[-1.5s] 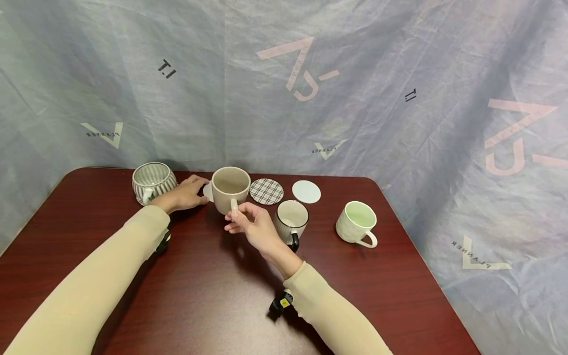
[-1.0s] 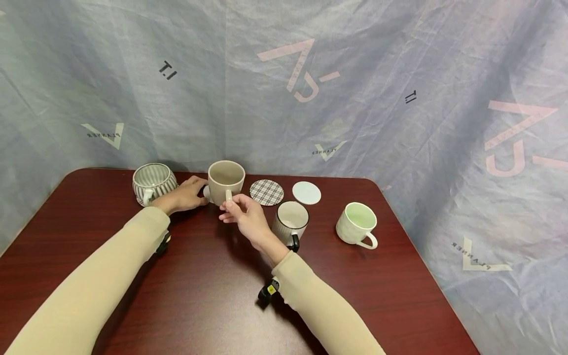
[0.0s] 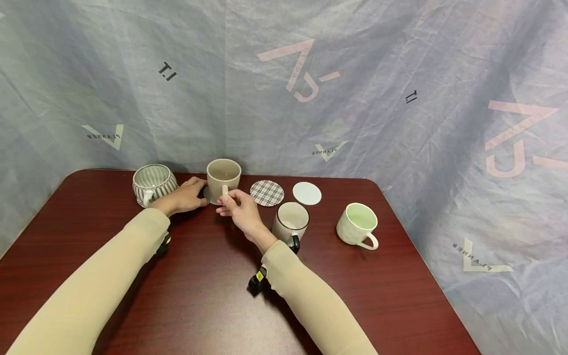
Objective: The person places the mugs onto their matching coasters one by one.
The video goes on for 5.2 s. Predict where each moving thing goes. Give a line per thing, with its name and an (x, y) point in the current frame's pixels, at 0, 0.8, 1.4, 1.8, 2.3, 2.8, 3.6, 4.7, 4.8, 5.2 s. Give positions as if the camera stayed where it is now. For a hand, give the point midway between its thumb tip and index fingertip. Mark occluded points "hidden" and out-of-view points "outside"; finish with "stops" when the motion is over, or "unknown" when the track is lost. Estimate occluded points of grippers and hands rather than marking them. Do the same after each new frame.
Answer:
right hand: (220, 199) (217, 196) (215, 195) (212, 195) (213, 194) (216, 196) (222, 197) (239, 199) (243, 199) (260, 198)

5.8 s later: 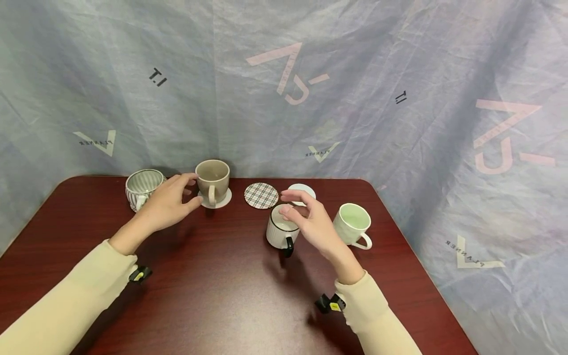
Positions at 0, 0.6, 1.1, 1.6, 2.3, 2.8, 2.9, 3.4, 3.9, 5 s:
left hand: (200, 187) (225, 192) (242, 196) (250, 195) stops
right hand: (282, 202) (300, 205) (304, 208) (306, 212) (305, 214) (307, 215) (307, 216) (307, 218) (307, 220) (296, 242)

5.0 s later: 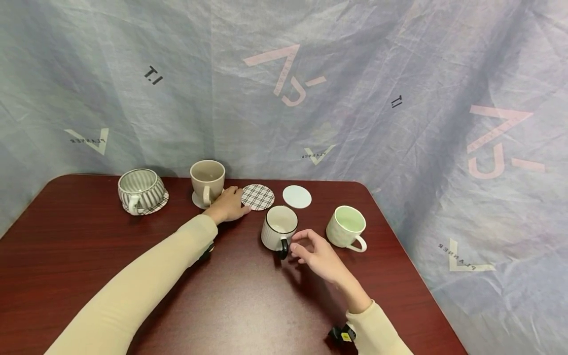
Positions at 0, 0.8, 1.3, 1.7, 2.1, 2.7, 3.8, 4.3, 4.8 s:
right hand: (292, 245) (282, 252) (279, 252) (278, 253) (278, 252) (279, 252) (283, 248) (283, 246) (284, 242)

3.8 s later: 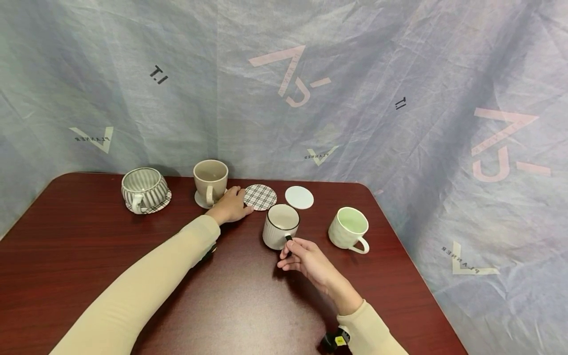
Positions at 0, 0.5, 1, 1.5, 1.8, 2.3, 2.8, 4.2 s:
white mug with black rim and handle: (281, 227) (278, 226) (279, 222) (279, 217) (278, 214) (277, 211) (274, 206) (272, 198)
right hand: (286, 249) (286, 247) (287, 243) (286, 238) (286, 236) (285, 232) (282, 228) (279, 217)

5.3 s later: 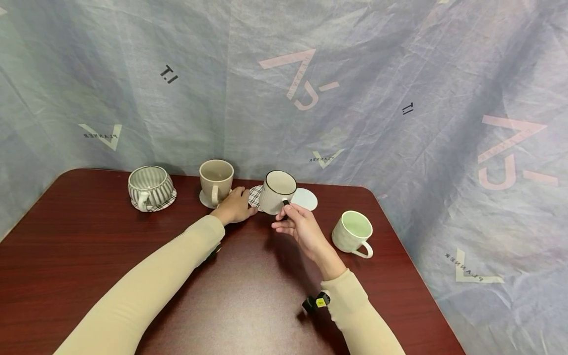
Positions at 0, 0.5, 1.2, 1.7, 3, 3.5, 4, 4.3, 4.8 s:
right hand: (283, 212) (282, 209) (280, 206) (277, 203) (275, 200) stops

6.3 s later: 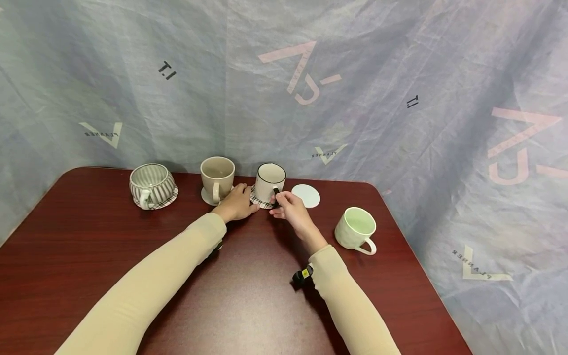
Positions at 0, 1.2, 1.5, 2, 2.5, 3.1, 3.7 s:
right hand: (275, 197) (284, 197) (289, 198) (302, 200) (311, 200) (318, 198) (321, 198)

